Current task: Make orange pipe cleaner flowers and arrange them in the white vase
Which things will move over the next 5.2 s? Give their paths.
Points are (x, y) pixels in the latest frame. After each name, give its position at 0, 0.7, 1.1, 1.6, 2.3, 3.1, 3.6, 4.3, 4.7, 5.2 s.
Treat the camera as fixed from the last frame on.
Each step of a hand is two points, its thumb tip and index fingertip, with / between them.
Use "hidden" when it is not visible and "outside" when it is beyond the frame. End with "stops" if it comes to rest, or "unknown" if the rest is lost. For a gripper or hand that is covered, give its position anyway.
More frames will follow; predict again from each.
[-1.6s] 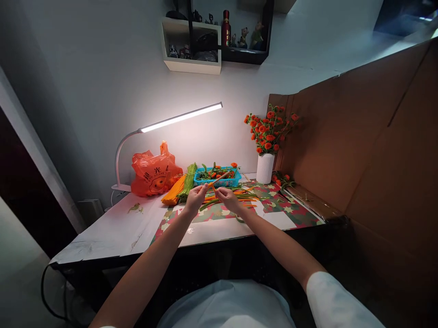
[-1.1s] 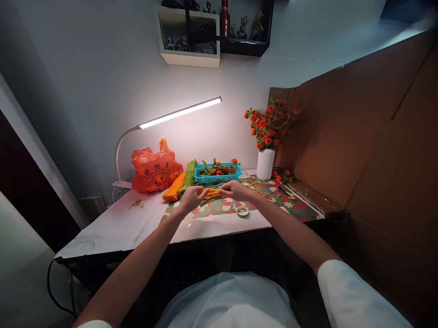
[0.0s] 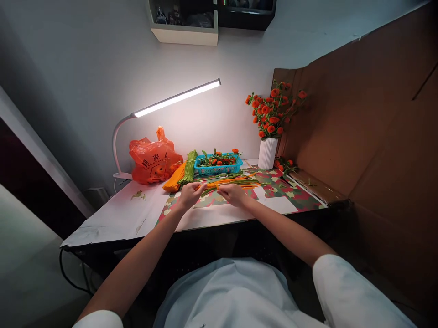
coiled orange pipe cleaner: (213, 187) (214, 194) (215, 196) (217, 198) (214, 197) (216, 190) (213, 192) (212, 184) (212, 186) (218, 201)
thin wooden rod: (218, 185) (217, 194) (216, 196) (217, 198) (215, 196) (218, 189) (217, 190) (214, 182) (214, 181) (221, 199)
left hand: (209, 187)/(198, 196) (206, 192)/(196, 200) (205, 193)/(196, 201) (206, 196)/(196, 204) (204, 197)/(194, 205) (206, 194)/(198, 204) (208, 192)/(202, 202) (209, 185)/(204, 198) (211, 187)/(207, 201) (216, 199)/(210, 204)
right hand: (217, 192)/(226, 197) (221, 191)/(229, 196) (223, 190)/(231, 196) (225, 189)/(233, 196) (221, 189)/(229, 195) (227, 186)/(228, 186) (215, 192)/(215, 194) (215, 180)/(216, 180) (215, 175)/(219, 174) (224, 195)/(219, 195)

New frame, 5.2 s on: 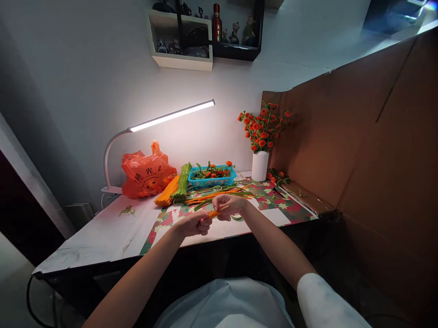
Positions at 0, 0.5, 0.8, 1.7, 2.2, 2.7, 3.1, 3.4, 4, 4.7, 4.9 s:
coiled orange pipe cleaner: (212, 214) (210, 212) (206, 198) (219, 221) (211, 212) (201, 199) (203, 196) (205, 199) (209, 199) (211, 198) (214, 200)
thin wooden rod: (215, 212) (211, 212) (207, 197) (217, 221) (211, 212) (201, 199) (203, 197) (205, 200) (209, 199) (211, 197) (214, 197)
left hand: (210, 213)/(204, 218) (208, 209)/(196, 215) (204, 199)/(196, 209) (217, 222)/(208, 224) (211, 211)/(202, 218) (195, 189)/(196, 183) (199, 181)/(204, 181) (203, 185)/(208, 187) (212, 193)/(215, 196) (214, 195)/(216, 199) (216, 195)/(216, 201)
right hand: (218, 208)/(213, 208) (214, 215)/(214, 210) (217, 199)/(215, 198) (229, 228)/(225, 225) (223, 214)/(217, 215) (208, 209)/(203, 205) (201, 204)/(202, 201) (201, 208)/(202, 205) (204, 202)/(210, 195) (206, 201)/(210, 190) (207, 201)/(209, 189)

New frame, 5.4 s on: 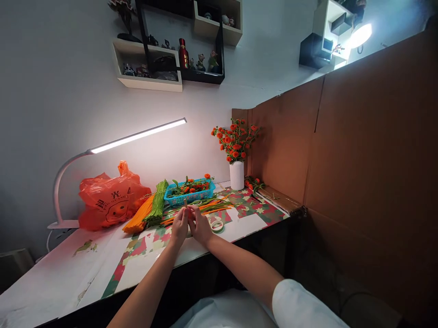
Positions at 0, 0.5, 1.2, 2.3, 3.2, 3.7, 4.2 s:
coiled orange pipe cleaner: (187, 217) (189, 218) (182, 216) (177, 223) (182, 210) (176, 215) (163, 221)
thin wooden rod: (186, 212) (188, 216) (181, 216) (178, 225) (182, 213) (177, 219) (177, 229)
left hand: (188, 209)/(192, 215) (190, 210)/(194, 215) (176, 207)/(181, 210) (166, 209)/(171, 208) (182, 209)/(185, 202) (172, 206)/(178, 207) (146, 216)/(161, 222)
right hand: (187, 219)/(185, 208) (189, 218)/(189, 207) (184, 221)/(185, 213) (181, 225)/(179, 234) (186, 215)/(188, 222) (182, 221)/(186, 227) (177, 230)/(184, 233)

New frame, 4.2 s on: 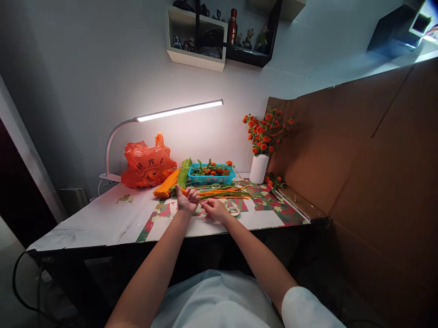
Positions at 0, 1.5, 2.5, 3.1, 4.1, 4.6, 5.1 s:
coiled orange pipe cleaner: (187, 193) (154, 194) (175, 191) (178, 191) stops
green floral stem: hidden hidden hidden (220, 193) (224, 201) stops
left hand: (174, 185)/(186, 194) (144, 188)/(150, 194) (170, 182)/(178, 187) (182, 190)/(182, 186) (189, 192)/(187, 189) stops
right hand: (199, 204)/(203, 208) (216, 200)/(217, 201) (211, 171)/(208, 169) (210, 193)/(207, 194) (210, 195)/(207, 198) stops

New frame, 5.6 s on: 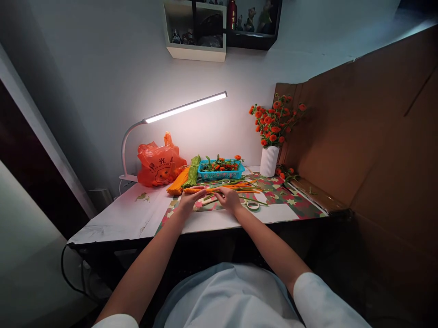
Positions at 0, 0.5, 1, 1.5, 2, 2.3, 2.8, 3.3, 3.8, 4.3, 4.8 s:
green floral stem: (232, 195) (230, 195) (229, 194) (228, 194) (225, 194) (224, 193) (221, 193) (219, 192) stops

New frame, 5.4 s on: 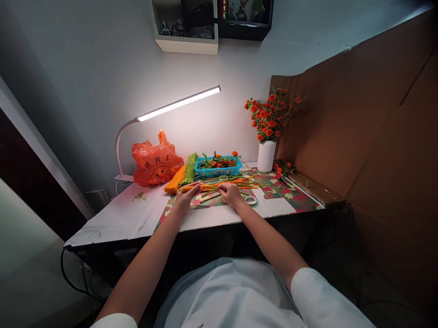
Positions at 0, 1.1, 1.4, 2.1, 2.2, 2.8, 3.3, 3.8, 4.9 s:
green floral stem: (211, 187) (210, 189) (210, 189) (210, 188) (210, 188) (207, 187) (206, 189) (203, 188) (197, 190)
left hand: (199, 185)/(198, 184) (208, 192)/(206, 189) (207, 192)/(206, 189) (208, 191)/(206, 189) (208, 191)/(207, 190) (206, 190)/(205, 188) (207, 191)/(206, 189) (205, 188)/(204, 186) (208, 191)/(207, 189)

